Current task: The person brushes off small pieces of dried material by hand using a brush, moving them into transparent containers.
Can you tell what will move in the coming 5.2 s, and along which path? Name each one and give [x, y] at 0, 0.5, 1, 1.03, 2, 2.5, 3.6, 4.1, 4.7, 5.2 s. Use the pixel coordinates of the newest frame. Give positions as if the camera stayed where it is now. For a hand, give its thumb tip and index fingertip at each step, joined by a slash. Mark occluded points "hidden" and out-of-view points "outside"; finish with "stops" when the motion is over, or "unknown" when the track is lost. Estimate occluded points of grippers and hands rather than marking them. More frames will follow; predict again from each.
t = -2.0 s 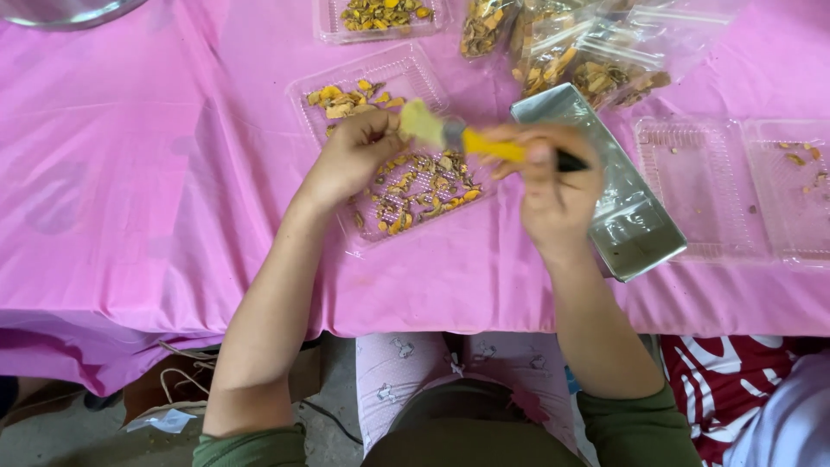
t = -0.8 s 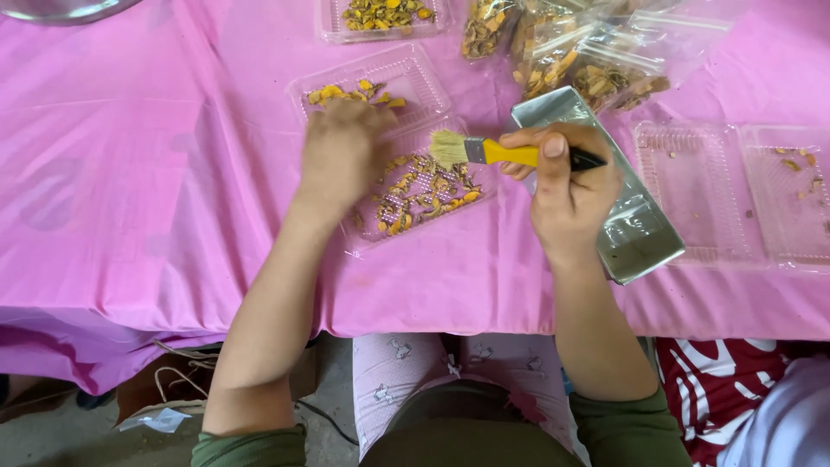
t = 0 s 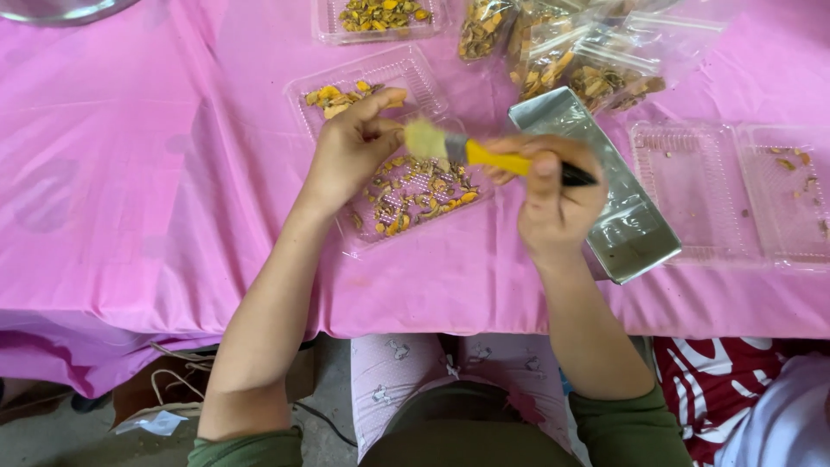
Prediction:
yellow and black handled brush: [495, 157] [498, 161] [482, 157] [469, 167] [484, 164] [480, 165] [500, 170] [508, 167] [489, 178] [468, 190]
long orange dried slice: hidden hidden hidden hidden hidden hidden hidden hidden [408, 135] [400, 118]
left hand: [404, 141]/[407, 95] [394, 151]/[399, 144] [409, 151]/[407, 144] [409, 144]/[409, 140] [366, 160]/[369, 174] [397, 126]/[405, 113] [337, 161]/[342, 164] [357, 168]/[361, 167] [400, 141]/[413, 132] [392, 113]/[396, 132]
right hand: [531, 158]/[508, 156] [534, 151]/[521, 142] [522, 162]/[510, 156] [507, 164]/[497, 162] [516, 152]/[503, 157] [537, 175]/[516, 162] [541, 157]/[524, 157] [554, 154]/[531, 153] [537, 162]/[517, 162] [517, 170]/[486, 172]

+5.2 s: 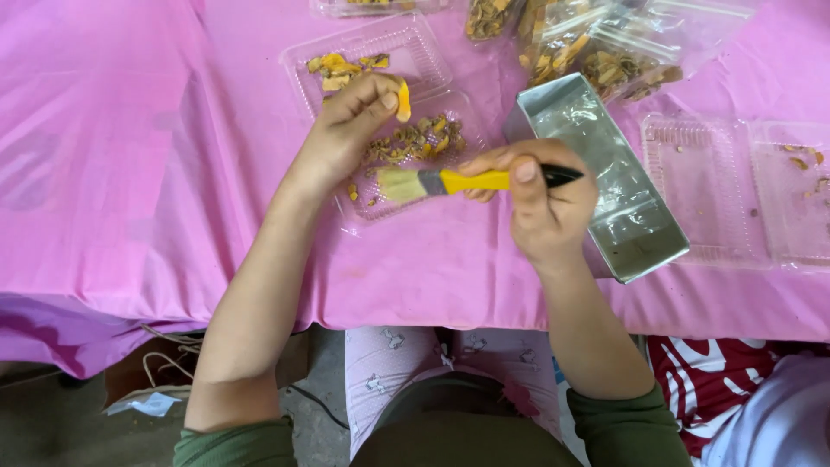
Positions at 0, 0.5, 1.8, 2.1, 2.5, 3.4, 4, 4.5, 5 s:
yellow and black handled brush: [475, 180] [527, 146] [523, 140] [511, 143] [519, 153] [514, 146] [508, 150] [470, 176] [469, 162]
left hand: [395, 95]/[398, 115] [426, 151]/[404, 145] [412, 123]/[418, 114] [414, 138]/[416, 127] [363, 102]/[363, 94] [399, 116]/[393, 137] [344, 122]/[352, 113] [395, 115]/[405, 122] [391, 120]/[392, 129]
right hand: [529, 160]/[494, 161] [585, 138]/[559, 135] [579, 153]/[557, 142] [559, 155]/[536, 146] [561, 141]/[543, 136] [550, 166]/[521, 147] [533, 147]/[516, 136] [507, 167]/[480, 154] [507, 174]/[491, 158]

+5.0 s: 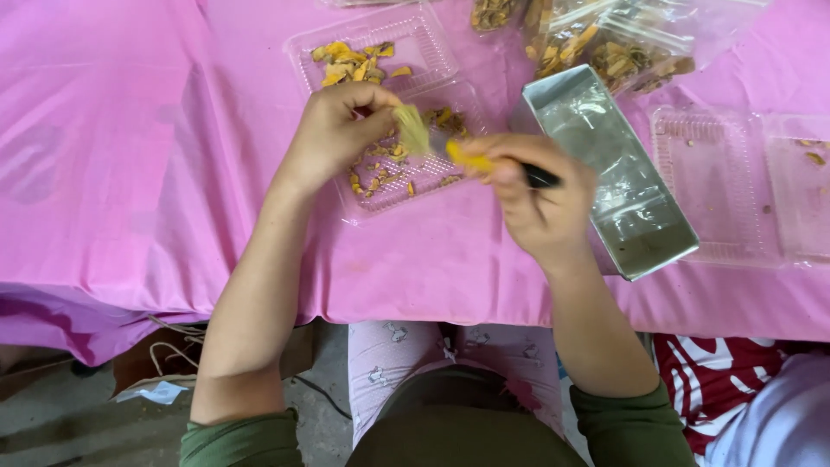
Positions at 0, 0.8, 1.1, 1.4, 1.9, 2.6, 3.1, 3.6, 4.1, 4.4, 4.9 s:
yellow and black handled brush: [472, 157] [531, 143] [532, 145] [532, 141] [498, 143] [514, 167] [550, 149] [556, 143] [559, 143] [524, 162] [519, 169]
small orange dried slice: hidden hidden hidden hidden [394, 91] [407, 105] hidden hidden hidden hidden hidden
left hand: [394, 113]/[395, 123] [393, 141]/[388, 161] [381, 136]/[378, 145] [393, 145]/[392, 153] [405, 104]/[409, 114] [403, 105]/[408, 111] [339, 74]/[348, 82] [392, 49]/[389, 70] [393, 33]/[399, 49] [360, 36]/[377, 33] [435, 141]/[431, 118]
right hand: [511, 169]/[495, 152] [574, 126]/[543, 124] [572, 128]/[540, 126] [573, 123]/[538, 126] [564, 162]/[530, 141] [562, 165]/[519, 157] [595, 140]/[572, 137] [589, 132]/[560, 133] [585, 133]/[556, 136] [540, 150]/[525, 151] [528, 146]/[525, 155]

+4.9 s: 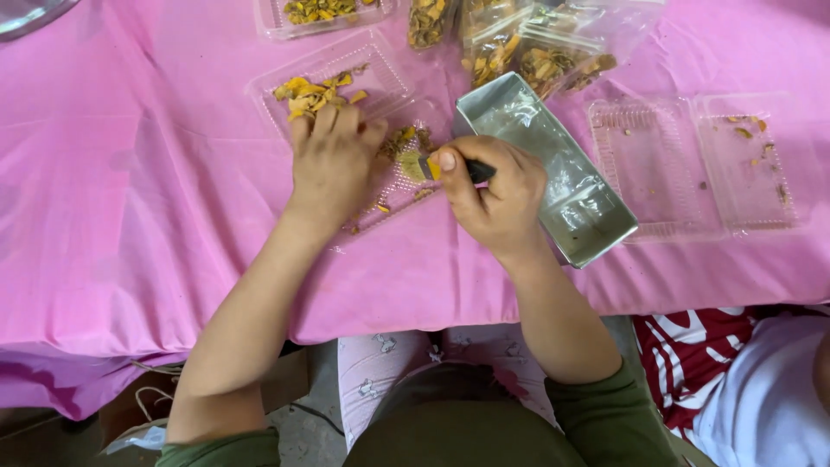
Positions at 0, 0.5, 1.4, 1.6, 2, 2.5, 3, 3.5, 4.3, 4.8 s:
yellow and black handled brush: [440, 167] [450, 156] [454, 144] [423, 172] [431, 160] [437, 161] [439, 159] [423, 158] [428, 158] [405, 169]
left hand: [381, 149]/[373, 128] [371, 142]/[367, 138] [369, 124]/[377, 127] [366, 118]/[370, 122] [307, 103]/[302, 92] [338, 136]/[337, 147] [334, 183]/[329, 166] [355, 138]/[360, 127] [336, 191]/[338, 189] [344, 122]/[337, 97]
right hand: [443, 145]/[444, 153] [460, 138]/[455, 147] [490, 145]/[479, 141] [435, 151]/[426, 153] [449, 144]/[440, 146] [454, 137]/[445, 147] [454, 133]/[447, 147] [448, 148]/[444, 152] [451, 161]/[451, 152] [423, 169]/[415, 165]

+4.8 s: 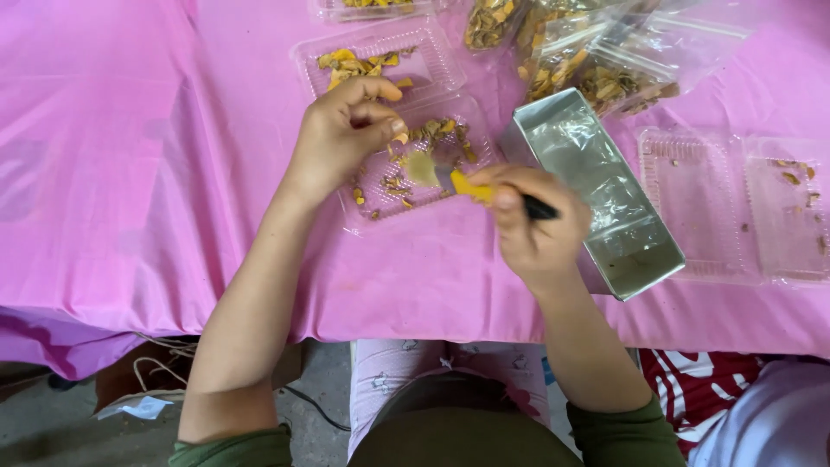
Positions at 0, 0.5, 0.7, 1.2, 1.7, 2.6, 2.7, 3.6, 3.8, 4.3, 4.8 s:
yellow and black handled brush: [476, 189] [462, 190] [486, 173] [469, 178] [480, 170] [538, 173] [536, 174] [476, 181] [492, 160] [482, 170] [494, 175]
small orange dried slice: [401, 136] [394, 107] hidden hidden hidden hidden hidden hidden hidden hidden hidden
left hand: [401, 125]/[398, 98] [385, 98]/[378, 65] [362, 123]/[379, 104] [402, 158]/[402, 151] [394, 130]/[410, 114] [385, 131]/[381, 138] [401, 129]/[384, 138] [408, 121]/[414, 104] [405, 117]/[409, 101] [344, 115]/[348, 116] [363, 138]/[366, 141]
right hand: [500, 194]/[484, 185] [481, 198]/[465, 186] [511, 185]/[499, 174] [498, 196]/[488, 181] [508, 207]/[494, 187] [577, 179]/[565, 167] [574, 179]/[564, 166] [520, 186]/[507, 177] [528, 193]/[512, 175] [506, 173]/[497, 170] [514, 175]/[504, 176]

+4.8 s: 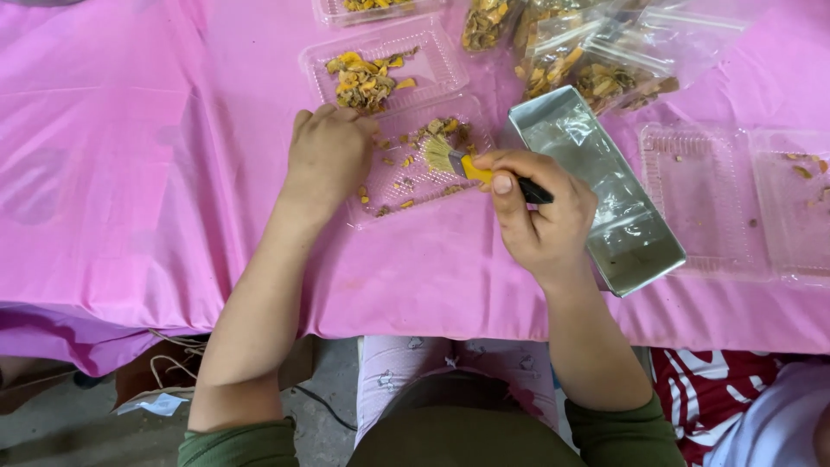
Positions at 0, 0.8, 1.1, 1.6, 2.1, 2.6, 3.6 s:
yellow and black handled brush: [481, 171] [484, 174] [485, 177] [493, 175] [494, 168] [467, 160] [505, 155]
left hand: [363, 140]/[366, 144] [399, 161]/[405, 140] [402, 161]/[406, 155] [426, 185]/[414, 149] [412, 150]/[421, 134] [397, 111]/[388, 76] [418, 173]/[419, 177]
right hand: [500, 171]/[492, 172] [504, 168]/[495, 173] [505, 167]/[495, 174] [516, 162]/[507, 171] [520, 160]/[510, 161] [512, 187]/[496, 165] [541, 165]/[532, 153]

